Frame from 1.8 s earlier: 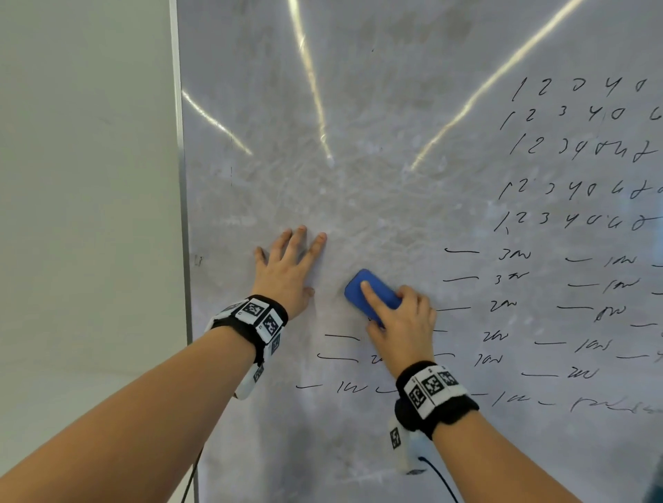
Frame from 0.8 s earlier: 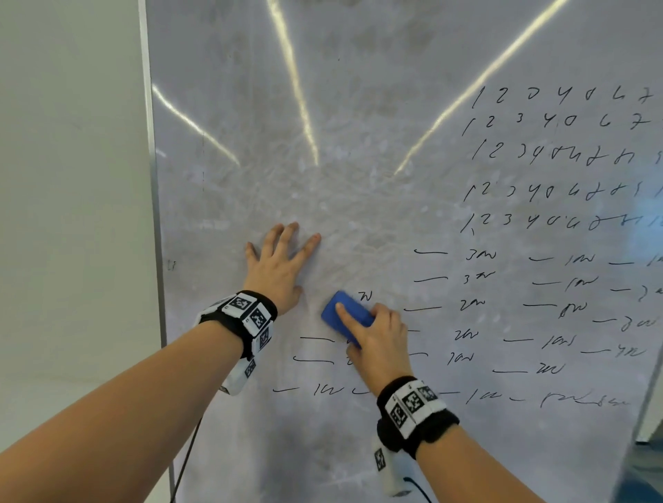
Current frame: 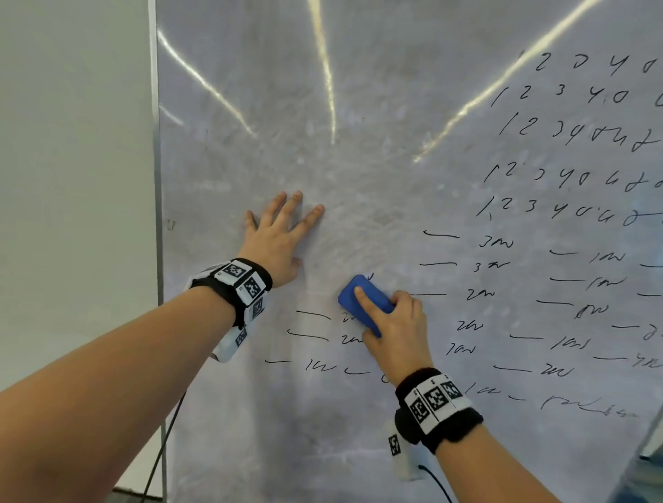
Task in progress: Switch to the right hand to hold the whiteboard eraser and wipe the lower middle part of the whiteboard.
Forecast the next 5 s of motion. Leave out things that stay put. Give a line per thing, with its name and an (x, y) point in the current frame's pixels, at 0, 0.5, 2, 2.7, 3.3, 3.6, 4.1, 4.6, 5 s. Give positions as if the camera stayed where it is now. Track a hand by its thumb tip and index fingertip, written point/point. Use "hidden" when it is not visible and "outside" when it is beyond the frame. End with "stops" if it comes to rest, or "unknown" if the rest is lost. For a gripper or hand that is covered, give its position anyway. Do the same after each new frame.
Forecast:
blue whiteboard eraser: (368, 306) (397, 291) (373, 220) (332, 254) (363, 229) (328, 256) (350, 274) (364, 284) (361, 299)
left hand: (298, 261)/(318, 203) (297, 259)/(317, 204) (300, 260)/(301, 196) (291, 270)/(288, 198) (284, 274)/(282, 203) (282, 276)/(285, 208) (293, 285)/(313, 225) (294, 283)/(305, 226) (295, 284)/(304, 227)
right hand: (367, 334)/(360, 288) (389, 317)/(393, 275) (367, 246)/(373, 205) (343, 279)/(327, 243) (369, 261)/(359, 220) (338, 283)/(322, 246) (359, 298)/(344, 263) (368, 308)/(360, 273) (364, 325)/(357, 289)

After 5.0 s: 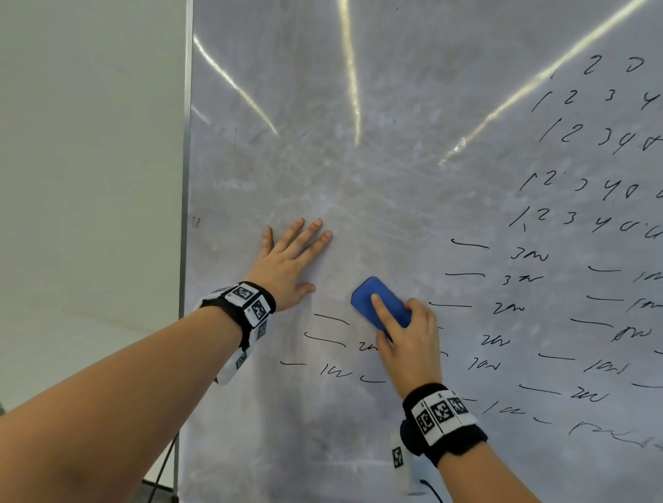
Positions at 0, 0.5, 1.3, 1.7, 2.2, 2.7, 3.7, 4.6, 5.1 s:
blue whiteboard eraser: (381, 307) (387, 296) (362, 331) (352, 335) (353, 327) (338, 339) (343, 364) (350, 349) (321, 355)
left hand: (314, 287)/(327, 230) (314, 287)/(327, 231) (308, 288)/(320, 247) (305, 292)/(319, 248) (287, 308)/(319, 250) (287, 308)/(314, 253) (287, 306)/(310, 256) stops
right hand: (383, 333)/(378, 296) (384, 322)/(385, 285) (365, 355)/(358, 320) (347, 365)/(349, 318) (351, 356)/(348, 312) (337, 370)/(332, 326) (345, 398)/(339, 350) (352, 380)/(348, 332) (328, 388)/(315, 340)

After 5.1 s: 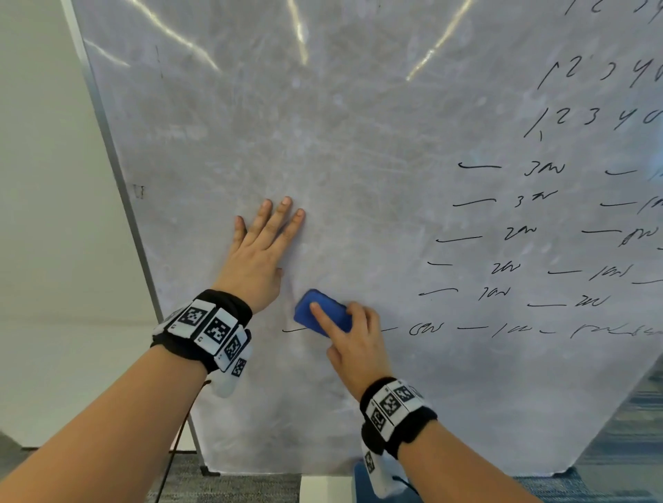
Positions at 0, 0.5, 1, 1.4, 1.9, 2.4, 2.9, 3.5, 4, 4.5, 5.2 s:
blue whiteboard eraser: (325, 315) (308, 326) (295, 310) (340, 310) (359, 316) (371, 338) (366, 335) (364, 228) (381, 200) (389, 197) (471, 124)
left hand: (274, 270)/(291, 208) (267, 272)/(293, 216) (267, 274)/(292, 213) (265, 272)/(292, 216) (306, 268)/(327, 219) (317, 266)/(337, 220) (313, 263)/(325, 215) (307, 254)/(294, 195) (299, 264)/(293, 196) (288, 261)/(285, 196) (364, 197)/(361, 161)
right hand: (338, 346)/(317, 302) (326, 352)/(299, 319) (313, 331)/(284, 302) (357, 330)/(330, 301) (379, 337)/(355, 306) (395, 369)/(375, 329) (392, 370)/(371, 327) (384, 261)/(364, 216) (395, 235)/(381, 187) (403, 237)/(389, 183) (467, 161)/(478, 95)

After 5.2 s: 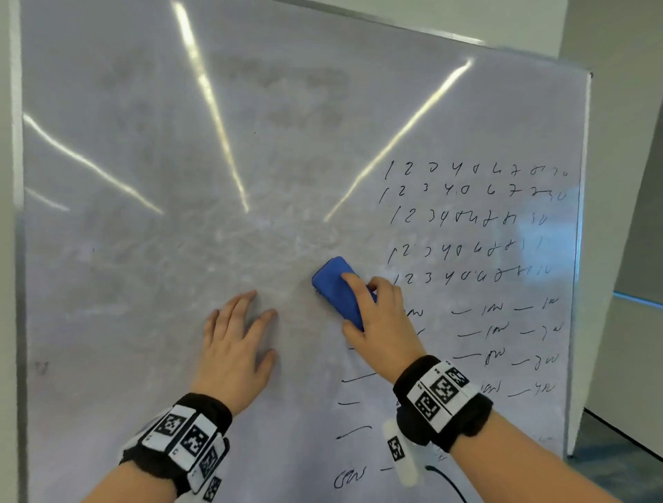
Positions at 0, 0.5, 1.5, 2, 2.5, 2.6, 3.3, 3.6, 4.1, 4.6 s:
blue whiteboard eraser: (345, 292) (426, 243) (447, 198) (424, 172) (419, 175) (438, 163) (457, 170) (443, 176) (460, 179) (459, 189)
left hand: (271, 353)/(269, 319) (334, 303)/(331, 273) (356, 247)/(353, 200) (359, 249)/(352, 197) stops
right hand: (347, 318)/(345, 274) (430, 264)/(434, 224) (444, 210)/(454, 169) (411, 190)/(421, 150) (415, 194)/(414, 155) (428, 182)/(435, 144) (445, 187)/(454, 150) (436, 194)/(440, 156) (448, 195)/(458, 159) (454, 207)/(459, 170)

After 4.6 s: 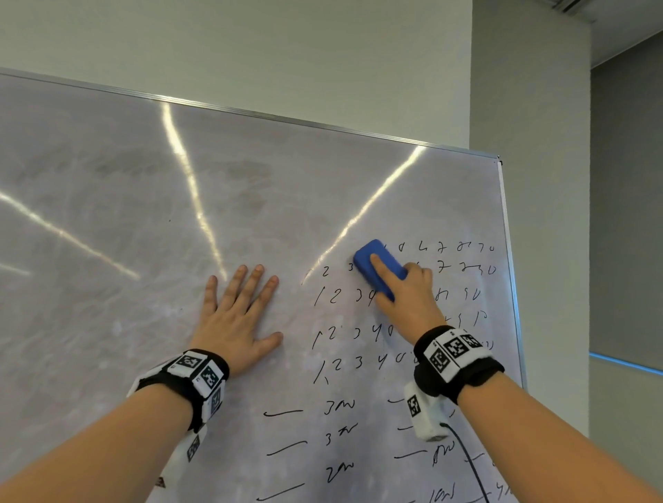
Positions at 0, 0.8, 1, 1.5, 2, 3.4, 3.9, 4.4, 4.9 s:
blue whiteboard eraser: (380, 270) (422, 262) (414, 269) (445, 259) (455, 260) (480, 255) (475, 259) (492, 268) (491, 259)
right hand: (377, 288)/(379, 251) (415, 276)/(423, 244) (410, 285)/(415, 250) (439, 274)/(445, 247) (444, 272)/(454, 247) (467, 267)/(482, 249) (469, 271)/(480, 251) (482, 285)/(497, 262) (476, 274)/(492, 251)

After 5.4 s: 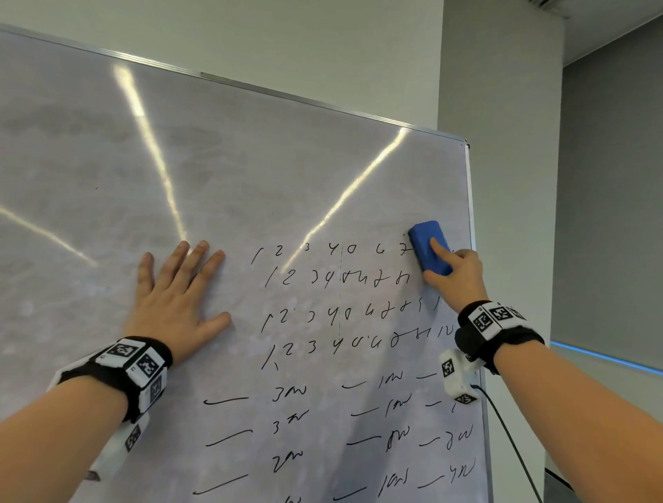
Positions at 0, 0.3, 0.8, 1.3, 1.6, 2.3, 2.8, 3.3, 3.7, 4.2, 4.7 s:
blue whiteboard eraser: (431, 249) (430, 249) (394, 243) (352, 238) (315, 246) (293, 251) (274, 274) (317, 249) (317, 254) (298, 272) (338, 259)
right hand: (424, 272)/(434, 242) (425, 271)/(434, 241) (385, 264)/(394, 234) (342, 259)/(352, 224) (309, 271)/(315, 233) (287, 278)/(291, 238) (277, 304)/(269, 264) (310, 274)/(316, 236) (308, 278)/(316, 240) (291, 300)/(296, 258) (329, 282)/(341, 244)

